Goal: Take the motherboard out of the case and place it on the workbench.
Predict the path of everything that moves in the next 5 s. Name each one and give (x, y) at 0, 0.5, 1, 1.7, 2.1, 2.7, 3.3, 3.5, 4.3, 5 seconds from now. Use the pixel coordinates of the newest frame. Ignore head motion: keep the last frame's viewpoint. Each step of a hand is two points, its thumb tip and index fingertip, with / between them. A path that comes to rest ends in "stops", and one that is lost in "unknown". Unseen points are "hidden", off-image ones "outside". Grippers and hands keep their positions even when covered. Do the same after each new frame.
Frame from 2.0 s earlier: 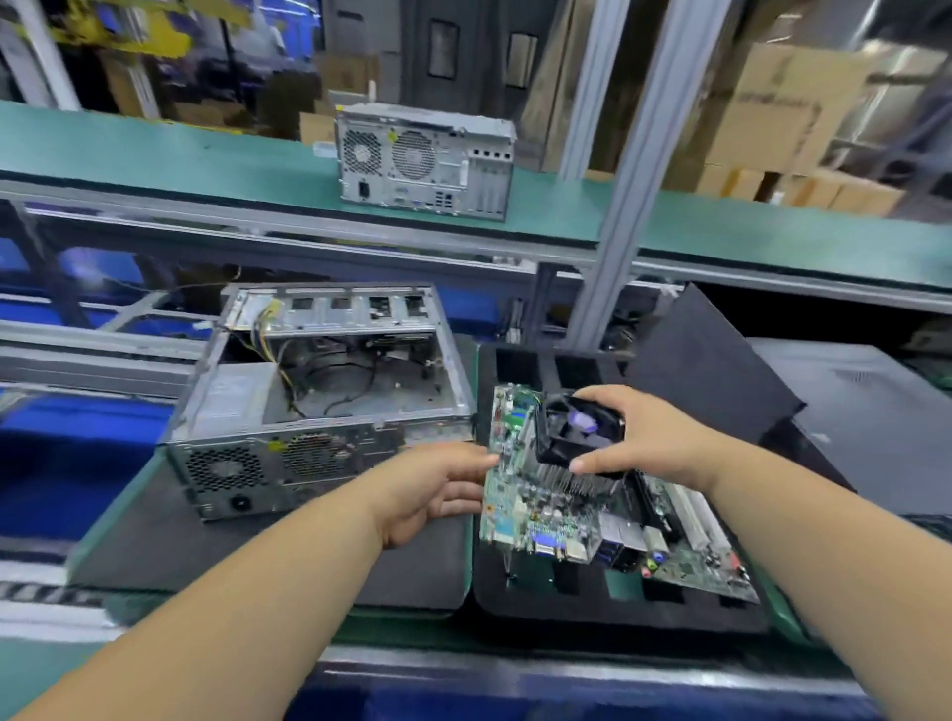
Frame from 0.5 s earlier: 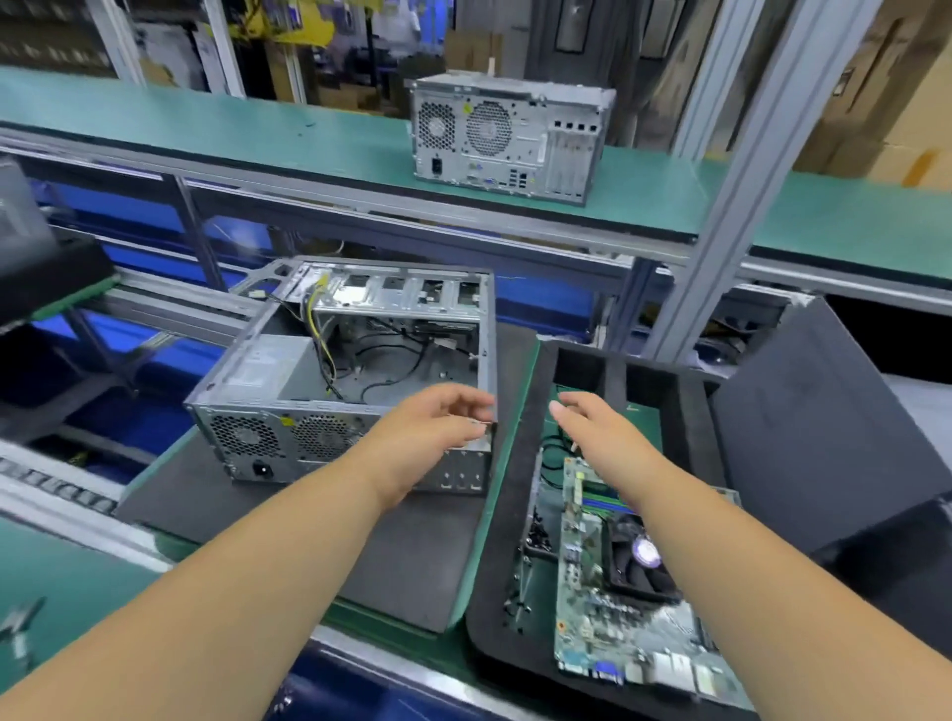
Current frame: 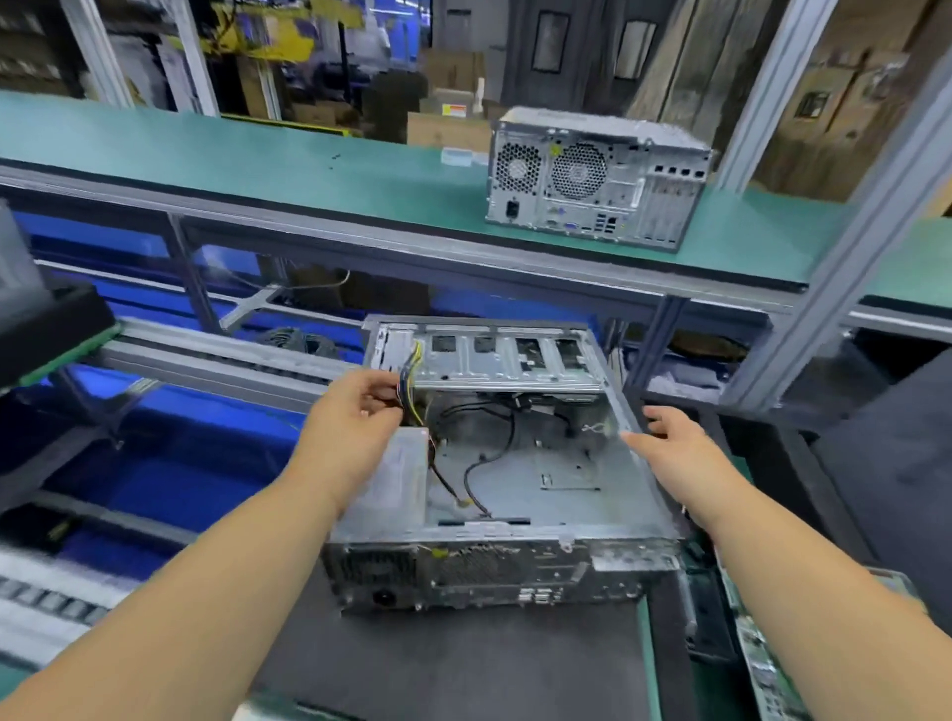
open computer case with black front: (498, 468) (497, 459) (495, 453) (531, 350) (528, 307) (526, 314) (521, 328) (522, 332) (525, 322) (519, 324)
left hand: (395, 410)/(404, 386) (399, 406)/(377, 412) (371, 424)/(371, 418) (412, 342)/(403, 323) (414, 316)/(415, 276) (410, 350)/(416, 311) (428, 380)/(416, 382) (426, 394)/(418, 391) (413, 383)/(410, 368) (450, 394)/(465, 423)
right hand: (619, 425)/(640, 405) (605, 424)/(619, 423) (609, 410)/(610, 409) (665, 359)/(656, 352) (646, 329)/(641, 314) (643, 370)/(644, 342) (594, 440)/(610, 423) (601, 459)/(609, 433) (597, 456)/(607, 434) (617, 476)/(646, 464)

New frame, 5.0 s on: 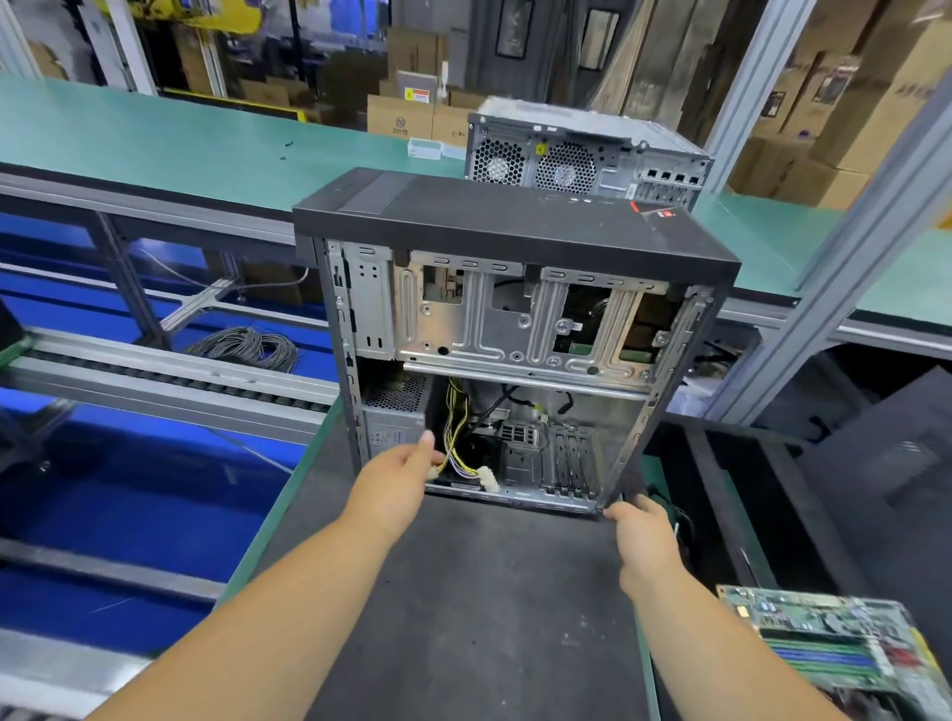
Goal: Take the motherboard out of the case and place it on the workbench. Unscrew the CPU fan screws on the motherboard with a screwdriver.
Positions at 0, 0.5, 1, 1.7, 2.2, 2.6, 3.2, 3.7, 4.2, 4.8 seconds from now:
green motherboard with CPU fan: (845, 662) (845, 662) (845, 662) outside outside (832, 716) (566, 674) (477, 665) (491, 689) (548, 720)
left hand: (426, 432)/(444, 463) (513, 501)/(484, 465) (562, 546)/(506, 476) outside/(872, 670) outside/(880, 687) outside/(863, 657) outside/(550, 597) (439, 714)/(452, 577) (476, 712)/(486, 580) (686, 682)/(702, 637)
right hand: (610, 512)/(638, 494) (650, 548)/(654, 516) (793, 618)/(765, 578) outside outside outside (679, 653)/(669, 622) (577, 659)/(586, 631) (626, 674)/(607, 640) (788, 636)/(811, 626)

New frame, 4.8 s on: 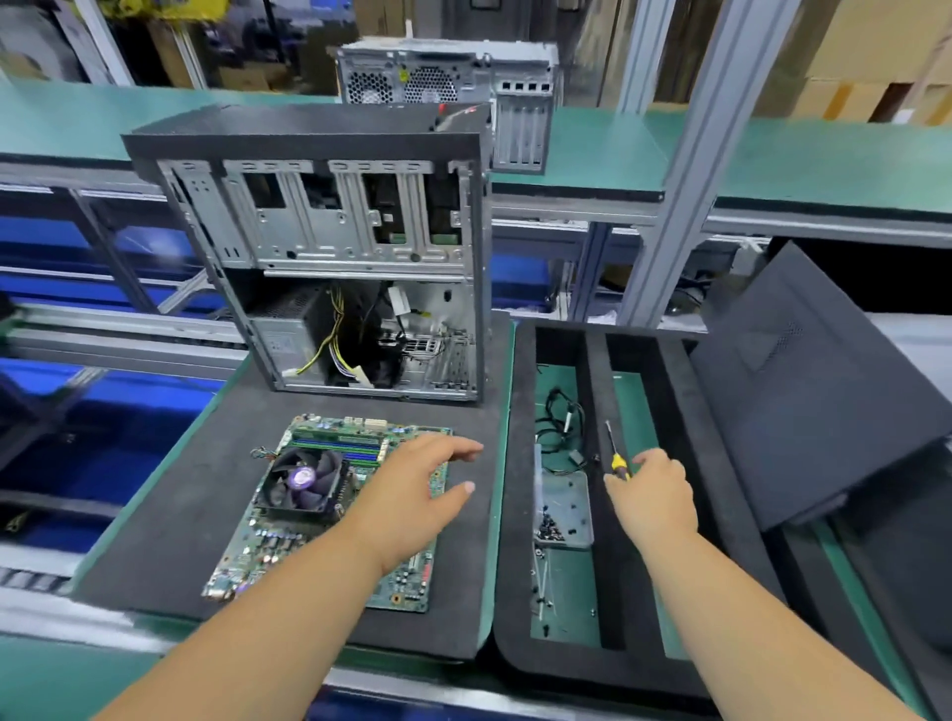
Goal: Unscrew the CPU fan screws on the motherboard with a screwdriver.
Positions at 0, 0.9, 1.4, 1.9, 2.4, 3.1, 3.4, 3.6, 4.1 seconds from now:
yellow and black screwdriver: (620, 467) (507, 404) (347, 420) (337, 422) (336, 432) (347, 417) (330, 425) (325, 417) (318, 414)
left hand: (467, 483)/(481, 449) (364, 463)/(353, 419) (346, 484)/(350, 460) (349, 480)/(352, 457) (352, 476)/(347, 462) (351, 476)/(342, 461) (347, 475)/(335, 466) (347, 472)/(341, 461) (346, 469)/(343, 459)
right hand: (613, 475)/(636, 467) (500, 404)/(505, 402) (349, 401)/(369, 416) (339, 407)/(350, 417) (338, 413)/(349, 418) (339, 398)/(362, 406) (322, 417)/(325, 412) (324, 410)/(320, 396) (297, 400)/(316, 392)

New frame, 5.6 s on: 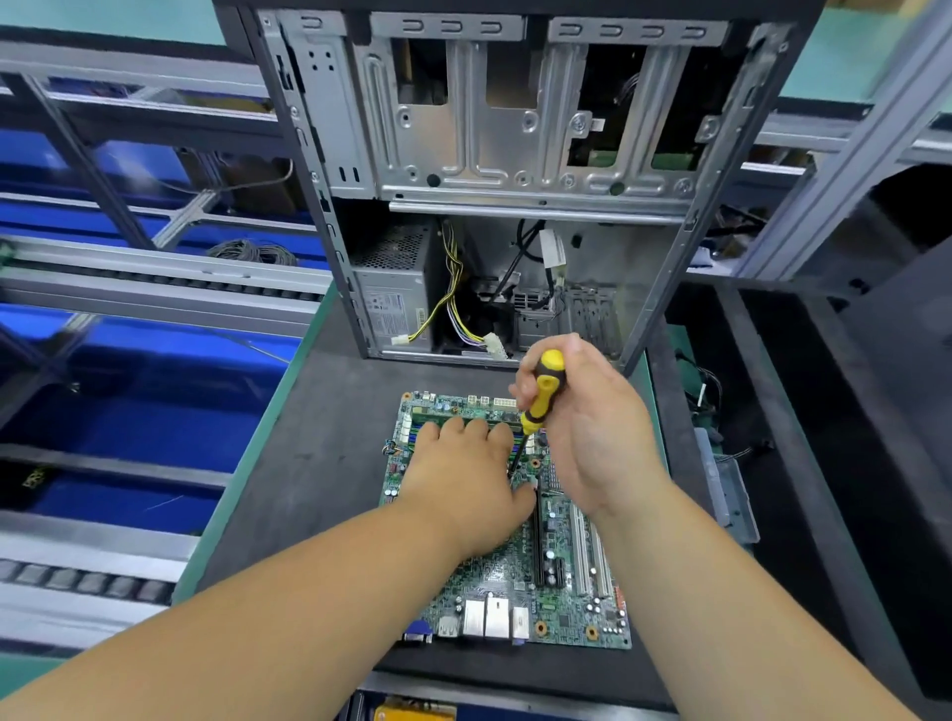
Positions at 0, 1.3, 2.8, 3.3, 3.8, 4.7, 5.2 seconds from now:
yellow and black screwdriver: (535, 410) (539, 414) (549, 433) (536, 430) (524, 426) (525, 429) (531, 423)
left hand: (531, 479)/(495, 446) (537, 490)/(496, 442) (519, 536)/(496, 442) (519, 531)/(497, 450) stops
right hand: (560, 342)/(527, 370) (560, 320)/(528, 381) (533, 423)/(566, 426) (522, 421)/(550, 429) (539, 402)/(559, 402) (535, 403)/(558, 401) (546, 408)/(561, 403)

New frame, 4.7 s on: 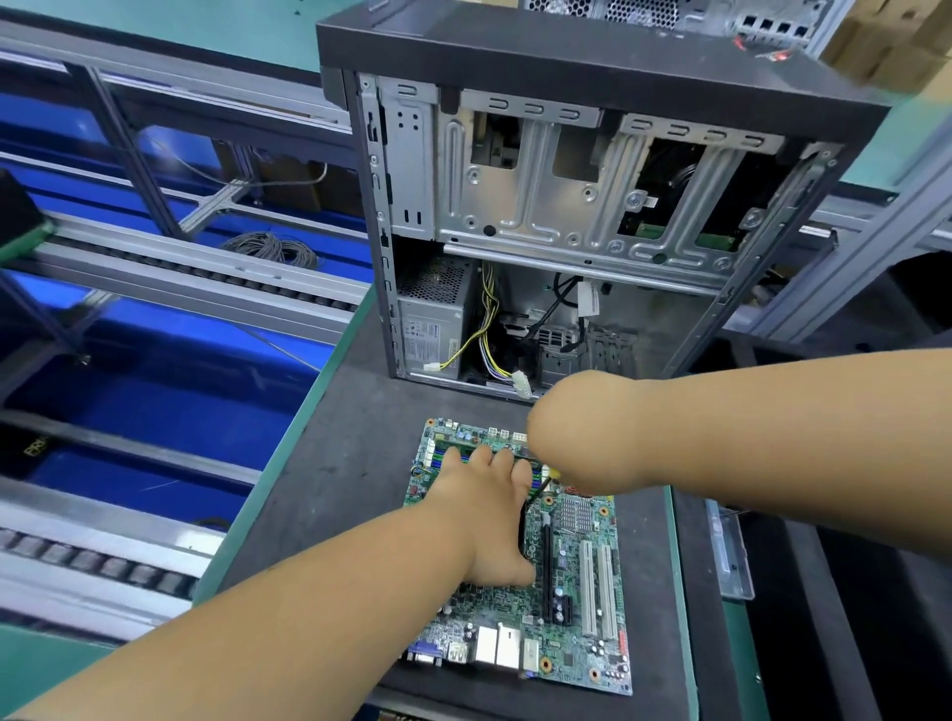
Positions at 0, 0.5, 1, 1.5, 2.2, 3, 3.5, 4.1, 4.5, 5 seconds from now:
yellow and black screwdriver: (553, 474) (558, 467) (560, 470) (546, 469) (551, 495) (571, 530) (559, 537) (631, 483) (584, 484) (585, 479)
left hand: (530, 564)/(520, 467) (532, 563)/(517, 471) (531, 563)/(523, 457) (533, 565)/(519, 467) (533, 575)/(512, 486) (530, 577)/(531, 494) (526, 575)/(528, 508) (529, 516)/(526, 504) stops
right hand: (565, 450)/(588, 452) (574, 456)/(588, 452) (561, 454)/(599, 448) (551, 450)/(554, 445) (570, 470)/(546, 477) (575, 529)/(576, 517) (579, 546)/(574, 538) (636, 452)/(651, 475) (575, 460)/(603, 476) (577, 452)/(603, 467)

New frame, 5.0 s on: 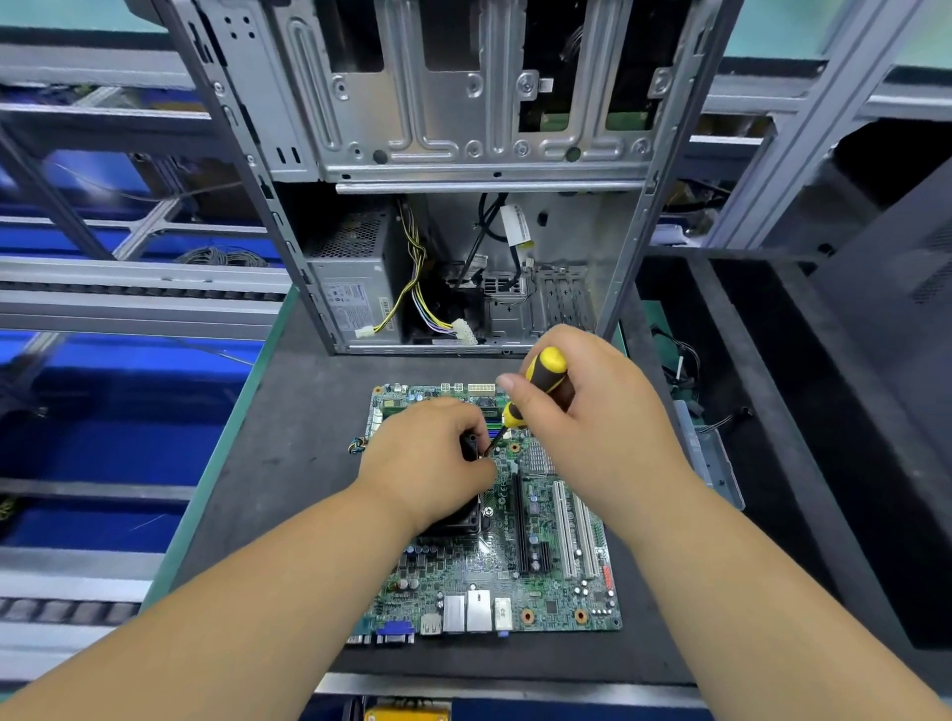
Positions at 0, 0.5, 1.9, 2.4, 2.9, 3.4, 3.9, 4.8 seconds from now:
yellow and black screwdriver: (521, 404) (514, 405) (528, 403) (491, 425) (521, 403) (493, 401) (504, 383) (471, 432)
left hand: (488, 466)/(478, 454) (485, 468)/(478, 456) (505, 527)/(480, 417) (501, 527)/(481, 431) (483, 538)/(458, 432) (471, 538)/(477, 421) (481, 533)/(482, 415) (480, 536)/(481, 431)
right hand: (505, 376)/(539, 388) (496, 391)/(515, 359) (523, 399)/(546, 412) (523, 377)/(529, 391) (506, 396)/(539, 400) (496, 377)/(510, 368) (502, 380)/(518, 373) (488, 404)/(506, 402)

